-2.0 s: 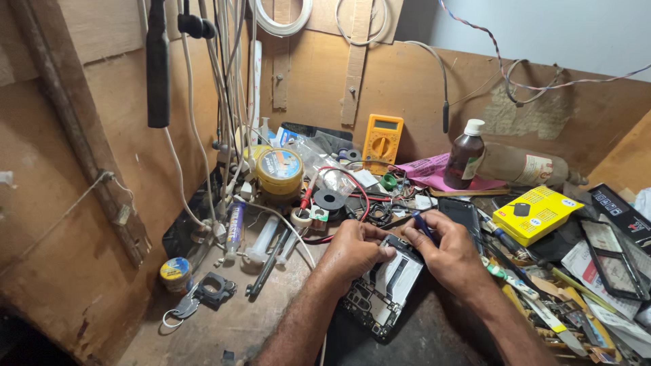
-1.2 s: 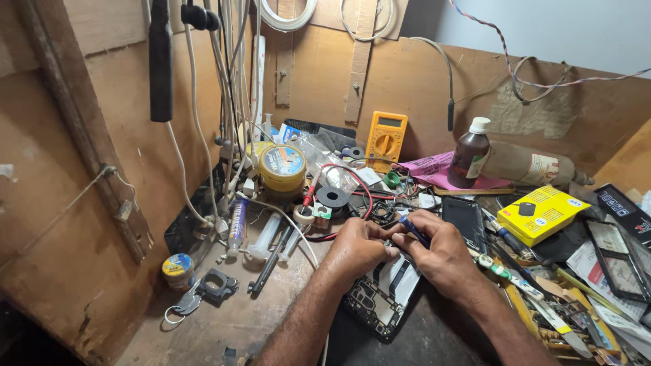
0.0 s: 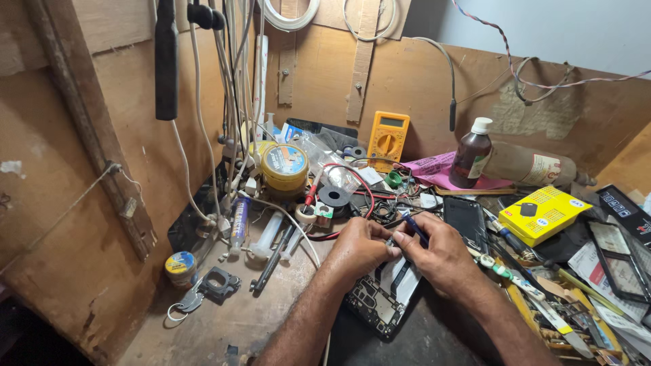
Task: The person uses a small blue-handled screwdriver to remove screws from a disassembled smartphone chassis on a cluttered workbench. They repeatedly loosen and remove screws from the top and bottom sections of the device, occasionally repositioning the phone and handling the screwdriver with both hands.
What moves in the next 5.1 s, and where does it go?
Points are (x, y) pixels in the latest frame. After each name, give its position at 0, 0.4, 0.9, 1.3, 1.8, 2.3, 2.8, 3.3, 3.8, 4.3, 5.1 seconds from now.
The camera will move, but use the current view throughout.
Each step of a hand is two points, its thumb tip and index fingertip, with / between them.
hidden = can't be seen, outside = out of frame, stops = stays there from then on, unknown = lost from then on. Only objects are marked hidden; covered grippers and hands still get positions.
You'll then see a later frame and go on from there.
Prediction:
small blue-handled screwdriver: (415, 227) (419, 227) (456, 196) (441, 205) (431, 219) (427, 221) (417, 218) (411, 213) (416, 206) (414, 204) (406, 204)
left hand: (396, 256)/(394, 241) (396, 255)/(395, 243) (397, 251)/(397, 244) (391, 244)/(390, 240) stops
right hand: (398, 236)/(402, 235) (395, 236)/(397, 237) (441, 201)/(430, 199) (440, 204)/(442, 197) (430, 214)/(441, 194) (428, 215)/(439, 196) (414, 211)/(427, 199) (402, 205)/(419, 195) (406, 206)/(414, 189) (398, 203)/(420, 194) (403, 218)/(410, 205)

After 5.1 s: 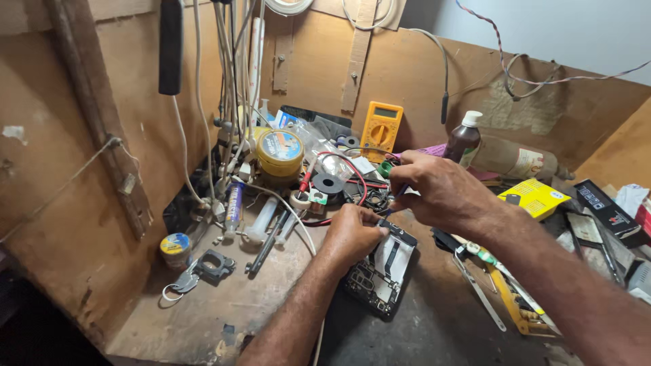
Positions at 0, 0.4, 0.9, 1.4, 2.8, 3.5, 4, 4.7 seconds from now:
disassembled smartphone chassis: (380, 269) (379, 269) (380, 269) (379, 271) (351, 259) (356, 262) (361, 269) (403, 247)
small blue-handled screwdriver: (397, 193) (399, 200) (394, 201) (393, 210) (446, 249) (410, 233) (420, 229) (448, 223)
left hand: (384, 233)/(382, 227) (384, 234)/(382, 226) (388, 235)/(385, 227) (386, 243)/(381, 230) (363, 231)/(362, 208) (367, 228)/(366, 212) (381, 218)/(371, 210) (371, 222)/(380, 211)
right hand: (394, 207)/(401, 194) (393, 210)/(400, 199) (392, 209)/(390, 200) (391, 205)/(405, 196) (445, 205)/(439, 211) (397, 237)/(404, 234) (408, 227)/(420, 231) (430, 220)/(428, 227)

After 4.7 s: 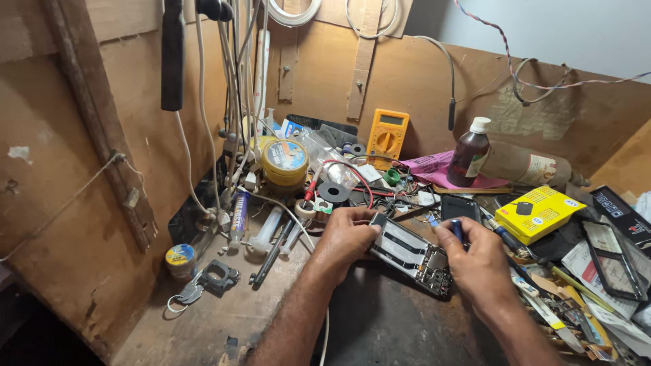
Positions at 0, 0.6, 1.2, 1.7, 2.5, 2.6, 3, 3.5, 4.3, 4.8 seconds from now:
disassembled smartphone chassis: (411, 256) (402, 258) (399, 259) (396, 259) (401, 260) (402, 259) (404, 260) (404, 260) (394, 260) (393, 261)
small blue-handled screwdriver: (458, 231) (413, 218) (411, 221) (410, 223) (411, 221) (415, 220) (417, 220) (417, 220) (404, 224) (403, 224)
left hand: (378, 230)/(387, 219) (387, 231)/(385, 227) (387, 234)/(382, 234) stops
right hand: (439, 228)/(437, 235) (397, 220)/(401, 222) (393, 220)/(401, 221) (393, 219)/(400, 217) (394, 225)/(398, 223) (394, 224)/(396, 225) (394, 223)/(399, 227) (391, 224)/(398, 228) (389, 220)/(403, 221) (388, 220)/(403, 223)

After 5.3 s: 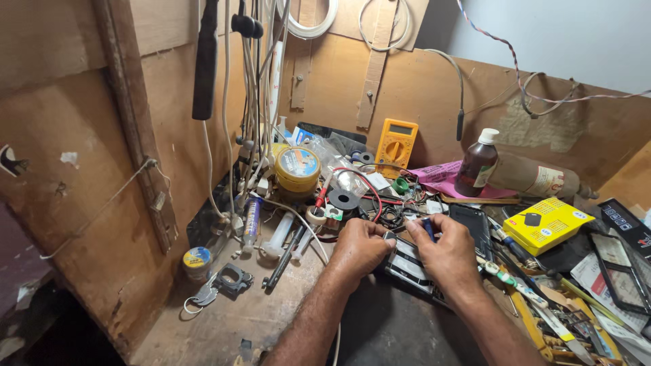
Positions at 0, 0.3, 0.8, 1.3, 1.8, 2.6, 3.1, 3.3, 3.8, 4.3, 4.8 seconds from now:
disassembled smartphone chassis: (413, 269) (414, 271) (417, 272) (409, 271) (425, 271) (416, 286) (419, 290) stops
small blue-handled screwdriver: (428, 229) (429, 230) (423, 235) (416, 233) (453, 230) (424, 229) stops
left hand: (393, 243)/(388, 241) (393, 244)/(390, 242) (387, 259)/(397, 244) (391, 259)/(402, 239) (395, 255)/(407, 228) (399, 250)/(401, 229) stops
right hand: (409, 224)/(418, 229) (412, 230)/(415, 232) (406, 238)/(409, 235) (402, 232)/(412, 230) (435, 222)/(438, 231) (409, 233)/(409, 231) (409, 235)/(405, 235) stops

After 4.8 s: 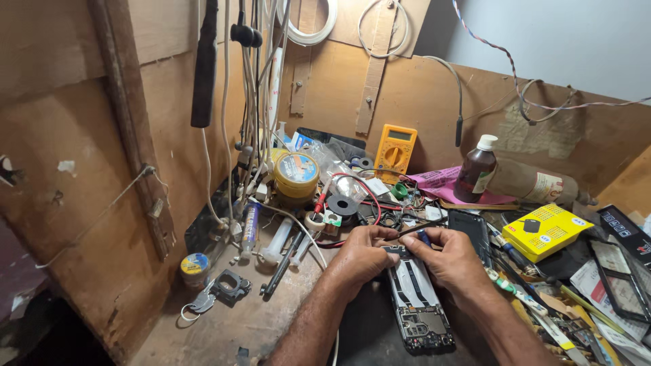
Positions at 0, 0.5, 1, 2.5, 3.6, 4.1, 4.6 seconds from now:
small blue-handled screwdriver: (424, 238) (424, 237) (462, 217) (441, 237) (435, 233) (427, 224) (436, 228)
right hand: (407, 240)/(403, 244) (412, 241)/(407, 242) (455, 206)/(452, 205) (443, 232)/(458, 214) (432, 224)/(446, 214) (418, 220)/(433, 215) (431, 223)/(444, 209)

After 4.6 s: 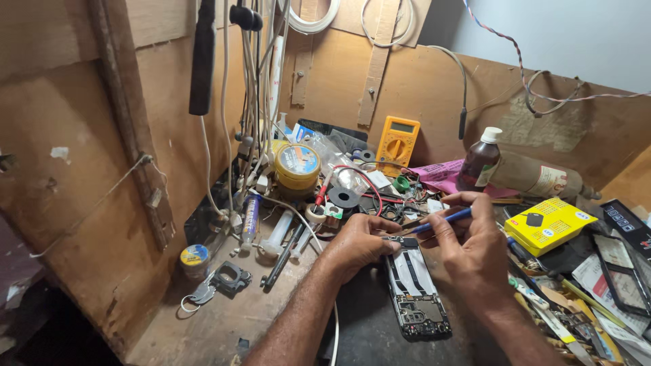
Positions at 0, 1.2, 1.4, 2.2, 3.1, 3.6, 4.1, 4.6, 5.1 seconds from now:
small blue-handled screwdriver: (437, 222) (417, 214) (417, 211) (434, 204) (424, 235) (412, 226) (415, 228) (427, 227) (434, 216)
right hand: (433, 216)/(446, 202) (404, 211)/(422, 202) (406, 215)/(415, 200) (424, 198)/(440, 179) (409, 241)/(415, 232) (407, 234)/(407, 232) (403, 238)/(406, 234) (409, 231)/(405, 226) (431, 210)/(443, 194)

